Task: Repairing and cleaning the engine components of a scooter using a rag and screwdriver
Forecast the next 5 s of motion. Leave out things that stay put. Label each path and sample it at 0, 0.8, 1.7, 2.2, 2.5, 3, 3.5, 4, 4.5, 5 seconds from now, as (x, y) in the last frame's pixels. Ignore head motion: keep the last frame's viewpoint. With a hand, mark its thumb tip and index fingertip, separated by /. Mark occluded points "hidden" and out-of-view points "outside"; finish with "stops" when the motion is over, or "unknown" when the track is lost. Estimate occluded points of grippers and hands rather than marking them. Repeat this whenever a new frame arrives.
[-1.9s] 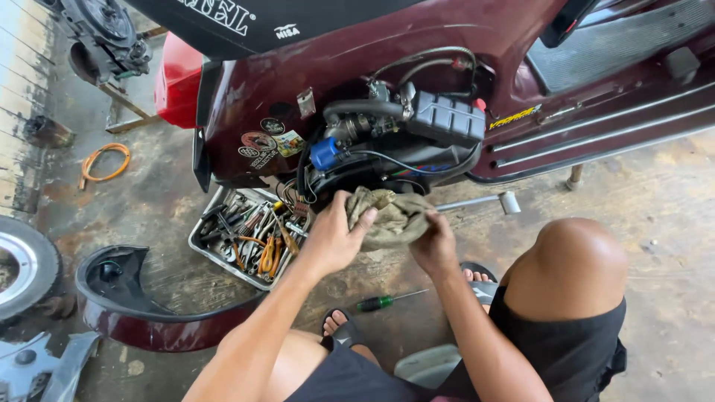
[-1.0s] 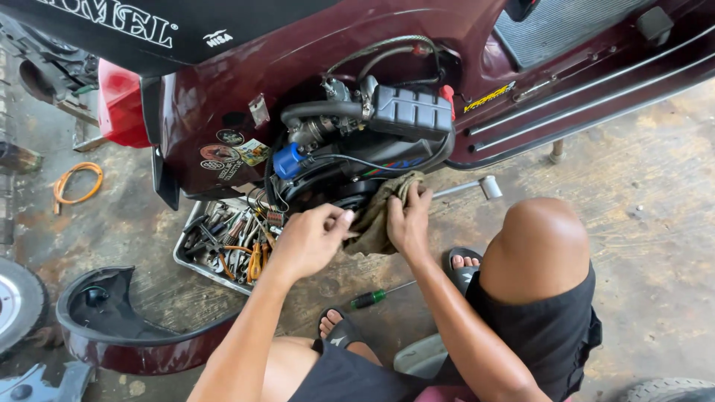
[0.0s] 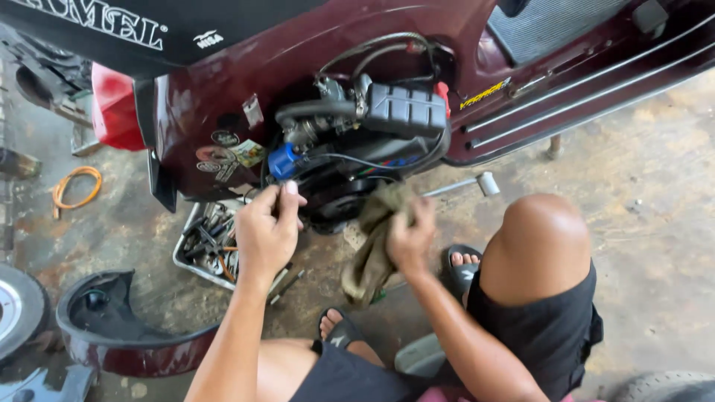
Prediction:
dirty olive rag: (375, 240) (370, 226) (408, 193) (414, 206) (417, 188) (438, 226) (420, 226) (389, 238) (396, 261) (396, 250)
left hand: (290, 188)/(304, 207) (300, 187)/(309, 206) (306, 193)/(314, 209) (306, 196)/(314, 208) (347, 213)/(345, 217) (377, 229)/(376, 223) (373, 256)/(359, 246) (361, 260)/(353, 257) (339, 253)/(332, 246) (255, 224)/(260, 231)
right hand: (399, 213)/(404, 198) (414, 180)/(417, 186) (398, 186)/(398, 181) (430, 189)/(439, 181) (371, 189)/(370, 184) (430, 199)/(441, 195) (386, 217)/(413, 177) (381, 225)/(391, 185) (397, 218)/(402, 219) (375, 251)/(381, 235)

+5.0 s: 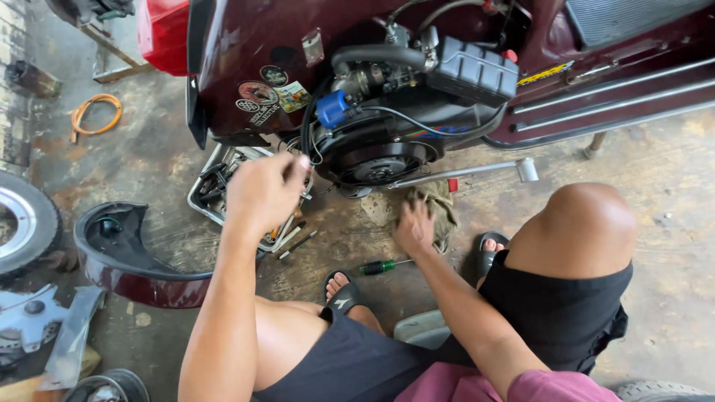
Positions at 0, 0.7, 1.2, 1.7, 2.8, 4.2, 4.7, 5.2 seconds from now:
dirty olive rag: (438, 216) (421, 236) stops
green and black screwdriver: (388, 266) (363, 261) (333, 233) (358, 212) (366, 196) (360, 200) (348, 203) (410, 134)
left hand: (299, 167)/(301, 176) (249, 144)/(262, 145) (267, 145)/(271, 136) (296, 139)/(293, 132) (300, 144)/(290, 131) (308, 187)/(309, 183) (283, 129)/(305, 135) (330, 112)/(330, 104)
right hand: (395, 220)/(403, 206) (355, 270)/(353, 251) (342, 255)/(324, 219) (348, 232)/(347, 206) (367, 202)/(375, 182) (384, 218)/(377, 203) (361, 248)/(346, 188) (428, 144)/(490, 126)

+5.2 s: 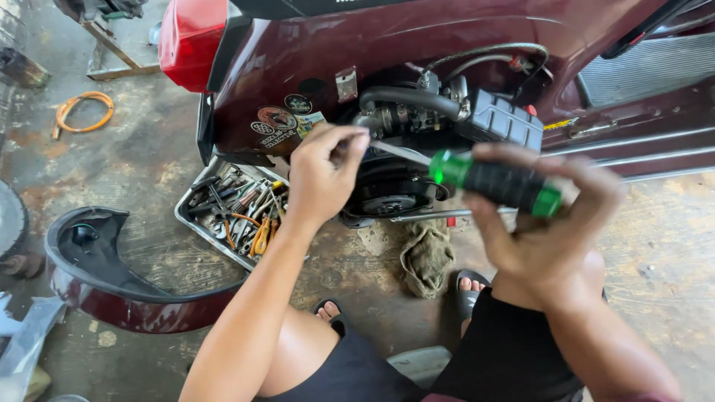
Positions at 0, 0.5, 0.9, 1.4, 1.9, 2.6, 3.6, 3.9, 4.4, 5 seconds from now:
green and black screwdriver: (458, 171) (385, 114) (366, 109) (361, 132) (350, 148) (361, 129) (373, 127) (380, 130) (385, 131) (382, 123)
left hand: (368, 140)/(368, 133) (350, 121)/(354, 90) (346, 123)/(361, 83) (351, 137)/(354, 122) (331, 144)/(352, 122) (305, 146)/(344, 149) (346, 130)/(366, 132) (401, 147)/(393, 134) (400, 149)/(396, 119) (404, 132)/(401, 90)
right hand: (476, 182)/(552, 174) (390, 136)/(376, 94) (373, 140)/(348, 109) (369, 151)/(335, 100) (346, 160)/(354, 126) (386, 132)/(361, 129) (383, 135)/(363, 133) (390, 131)/(367, 128) (397, 128)/(373, 124) (390, 122)/(369, 120)

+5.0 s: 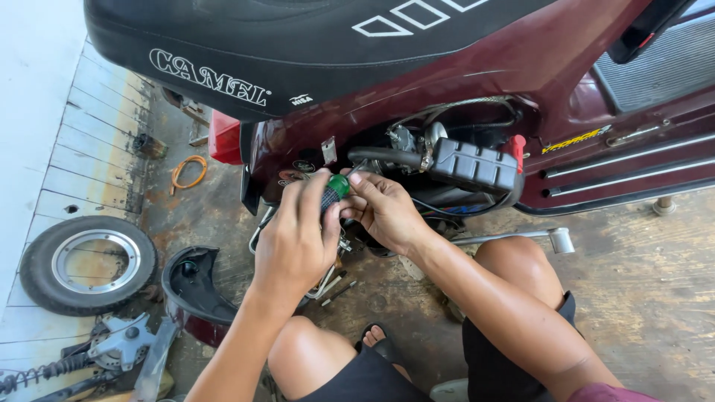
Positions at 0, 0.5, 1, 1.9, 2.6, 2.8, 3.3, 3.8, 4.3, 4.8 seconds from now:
left hand: (336, 203)/(328, 169) (340, 203)/(321, 174) (339, 208)/(329, 183) (333, 211)/(329, 193) (341, 204)/(319, 183) (339, 205)/(320, 191) (337, 202)/(315, 185) (334, 196)/(326, 182) (336, 197)/(320, 183) (342, 196)/(317, 164)
right hand: (357, 177)/(344, 175) (355, 170)/(345, 171) (348, 174)/(343, 170) (342, 177)/(335, 174) (349, 180)/(339, 166) (353, 178)/(342, 164) (347, 174)/(336, 163) (348, 174)/(338, 159) stops

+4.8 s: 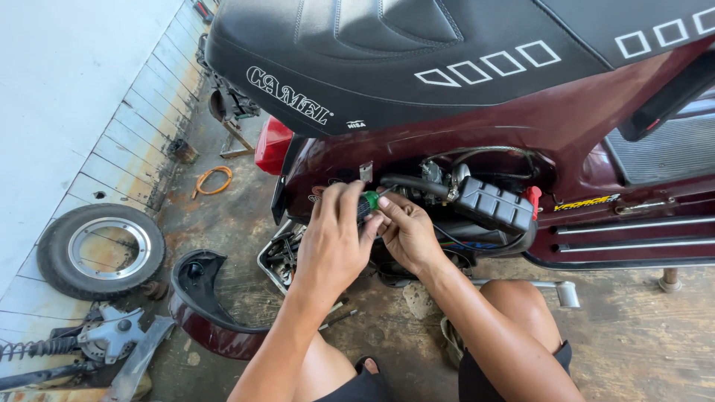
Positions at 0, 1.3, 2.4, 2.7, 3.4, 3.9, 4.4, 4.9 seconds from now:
green and black screwdriver: (370, 201) (384, 200) (358, 229) (297, 270) (309, 317) (370, 322) (383, 331) (367, 337)
left hand: (380, 214)/(363, 183) (379, 210)/(366, 204) (344, 236)/(330, 216) (290, 242)/(274, 222) (326, 276)/(327, 264) (322, 266)/(320, 260) (331, 271)/(324, 259) (323, 268)/(317, 256)
right hand: (385, 199)/(377, 189) (385, 202)/(378, 194) (394, 204)/(378, 198) (388, 223)/(382, 218) (348, 315)/(352, 297) (396, 340)/(399, 329) (417, 325)/(422, 337) (380, 298)/(385, 308)

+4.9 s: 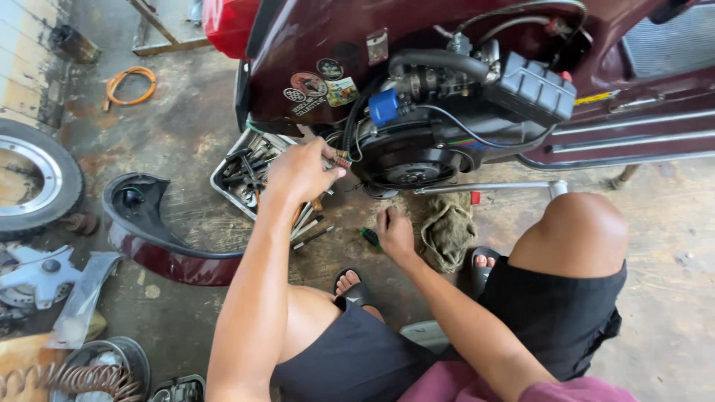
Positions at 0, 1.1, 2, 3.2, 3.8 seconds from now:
left hand: (337, 175)/(326, 162) (343, 155)/(326, 155) (371, 190)/(353, 188) (368, 194)/(352, 189) (364, 203)/(352, 188)
right hand: (380, 211)/(385, 222) (424, 174)/(407, 202) (424, 173)/(404, 200) (412, 180)/(397, 208) (415, 172)/(401, 200)

